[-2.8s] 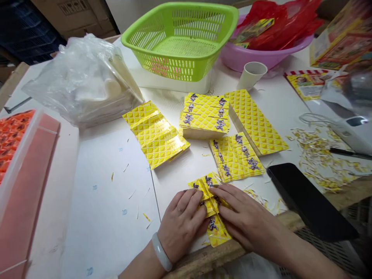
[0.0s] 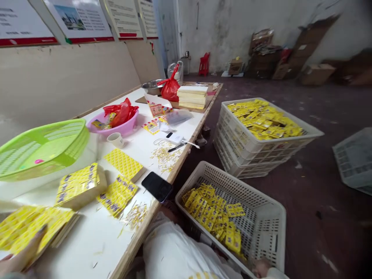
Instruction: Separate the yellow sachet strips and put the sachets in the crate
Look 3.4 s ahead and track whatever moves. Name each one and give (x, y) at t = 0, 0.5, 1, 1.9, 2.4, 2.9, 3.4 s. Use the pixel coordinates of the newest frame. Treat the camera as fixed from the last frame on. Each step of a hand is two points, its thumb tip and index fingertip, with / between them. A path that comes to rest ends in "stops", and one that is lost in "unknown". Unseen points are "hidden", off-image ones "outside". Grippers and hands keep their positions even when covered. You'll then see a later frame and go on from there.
long yellow patterned strip: hidden hidden (74, 262) outside outside outside outside
yellow cartoon-print slotted sheet: (118, 195) (118, 195) (118, 195) (99, 207) outside outside (103, 253)

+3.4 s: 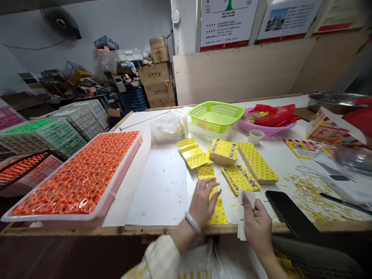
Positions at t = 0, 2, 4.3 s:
long yellow patterned strip: (213, 198) (219, 205) (216, 197)
yellow cartoon-print slotted sheet: (245, 213) (224, 199) hidden
left hand: (219, 195)/(221, 185) (215, 187)/(215, 188) (219, 201)/(217, 200)
right hand: (242, 200)/(240, 205) (220, 184)/(220, 190) unknown

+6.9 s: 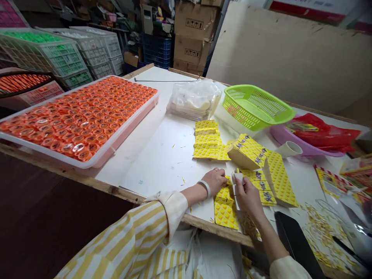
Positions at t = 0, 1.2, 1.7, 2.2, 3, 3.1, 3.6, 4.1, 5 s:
long yellow patterned strip: (225, 203) (224, 203) (226, 199) (225, 200) (221, 199) (220, 198) (218, 199) (218, 199) (221, 199)
yellow cartoon-print slotted sheet: (237, 191) (227, 184) (229, 187) (228, 187) (230, 193) (228, 192) stops
left hand: (227, 184)/(225, 185) (217, 181)/(222, 176) (225, 192)/(224, 189) (223, 191)/(223, 188) (224, 194)/(229, 177) (224, 193)/(228, 175) (221, 192)/(218, 195) (219, 191)/(220, 193) (221, 205)/(223, 191)
right hand: (236, 178)/(240, 187) (225, 178)/(226, 173) (226, 176)/(226, 169) (224, 180)/(227, 171) (227, 198)/(235, 202) (226, 196)/(232, 206) (227, 200)/(226, 208) (224, 208)/(222, 210) (233, 204)/(229, 195)

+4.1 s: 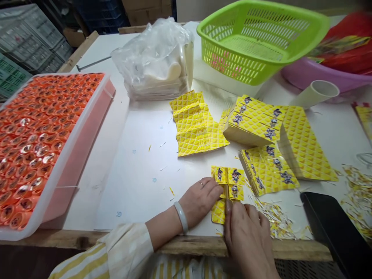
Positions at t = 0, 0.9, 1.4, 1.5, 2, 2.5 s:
long yellow patterned strip: (221, 201) (228, 199) (228, 197) (227, 195) (230, 197) (233, 201)
yellow cartoon-print slotted sheet: (227, 191) (229, 193) (228, 191) (228, 190) (230, 192) (233, 196)
left hand: (219, 195)/(223, 194) (226, 215)/(225, 192) (228, 200)/(231, 193) (228, 199)/(230, 193) (221, 195)/(226, 193) (227, 229)/(236, 197)
right hand: (232, 211)/(229, 215) (242, 207)/(235, 194) (237, 203)/(227, 189) (237, 202)/(227, 190) (246, 200)/(232, 196) (237, 227)/(232, 198)

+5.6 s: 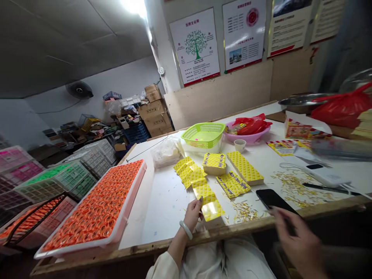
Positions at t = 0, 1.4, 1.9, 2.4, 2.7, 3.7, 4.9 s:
long yellow patterned strip: (207, 200) (227, 230) (211, 228) (210, 247) (217, 251) (207, 210) (207, 190)
left hand: (201, 196)/(203, 207) (218, 228)/(227, 231) (199, 217)/(204, 215) (197, 205)/(200, 205) (199, 208)/(201, 206) (197, 186)/(198, 187) (197, 190)/(194, 181)

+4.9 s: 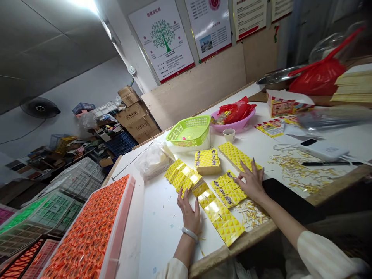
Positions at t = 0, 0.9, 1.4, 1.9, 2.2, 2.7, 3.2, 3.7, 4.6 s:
yellow cartoon-print slotted sheet: (230, 189) (218, 193) (219, 209) (228, 213) (227, 201) (226, 199) (225, 200) (221, 206) (223, 205)
left hand: (195, 200)/(188, 189) (209, 191)/(195, 175) unknown
right hand: (235, 175)/(240, 183) (231, 187)/(235, 188) (223, 202)/(215, 186) (230, 204)/(222, 193) (225, 199)/(224, 199) (221, 192)/(229, 199) (219, 196)/(226, 197) (217, 204)/(225, 205) (220, 204)/(227, 206)

